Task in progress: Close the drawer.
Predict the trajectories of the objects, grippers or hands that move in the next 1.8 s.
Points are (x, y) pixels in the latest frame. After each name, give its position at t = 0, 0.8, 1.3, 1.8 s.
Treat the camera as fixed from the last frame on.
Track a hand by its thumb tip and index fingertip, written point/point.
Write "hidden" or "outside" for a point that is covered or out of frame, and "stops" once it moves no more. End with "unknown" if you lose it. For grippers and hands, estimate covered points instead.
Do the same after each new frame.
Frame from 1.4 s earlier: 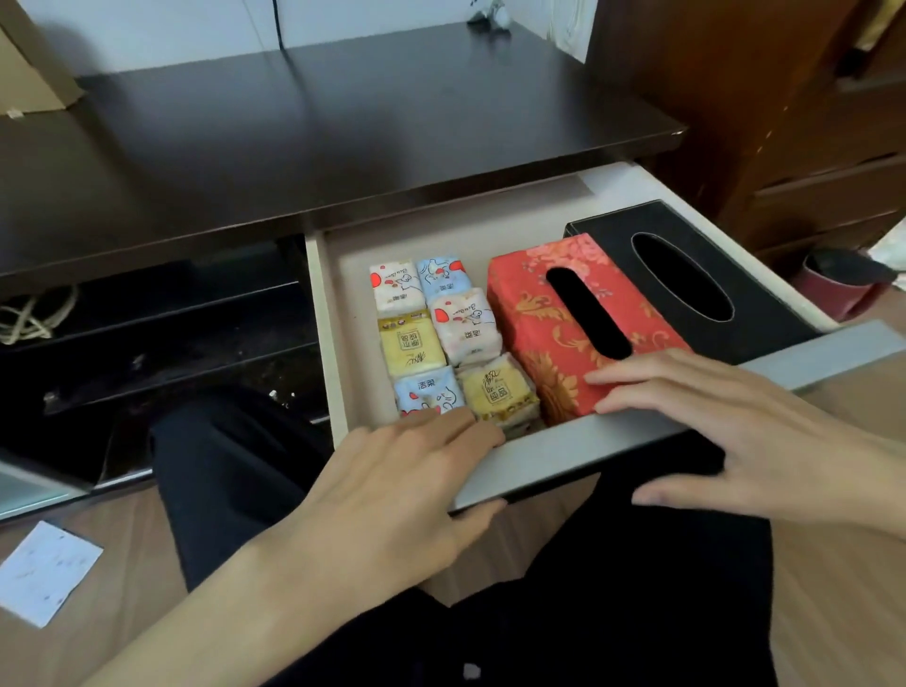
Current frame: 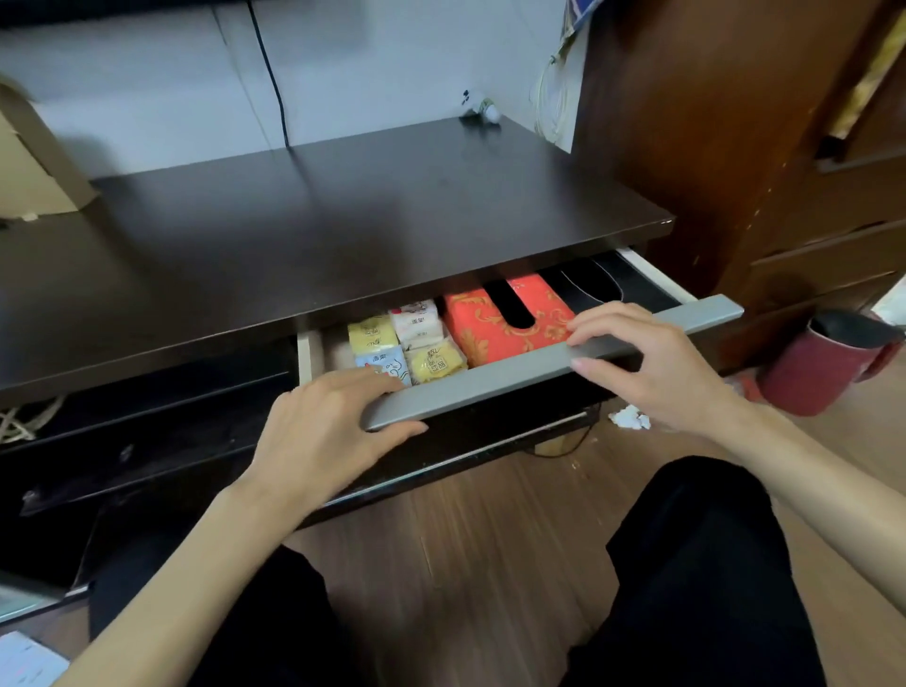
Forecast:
dark drawer with silver handle: (510, 371) (495, 356) (474, 335) (471, 350)
left hand: (425, 424)/(402, 391) (323, 412)/(295, 403) (312, 388)/(291, 364) (371, 371)/(306, 337)
right hand: (576, 361)/(571, 345) (657, 293)/(687, 283) (588, 309)/(627, 277) (549, 305)/(579, 262)

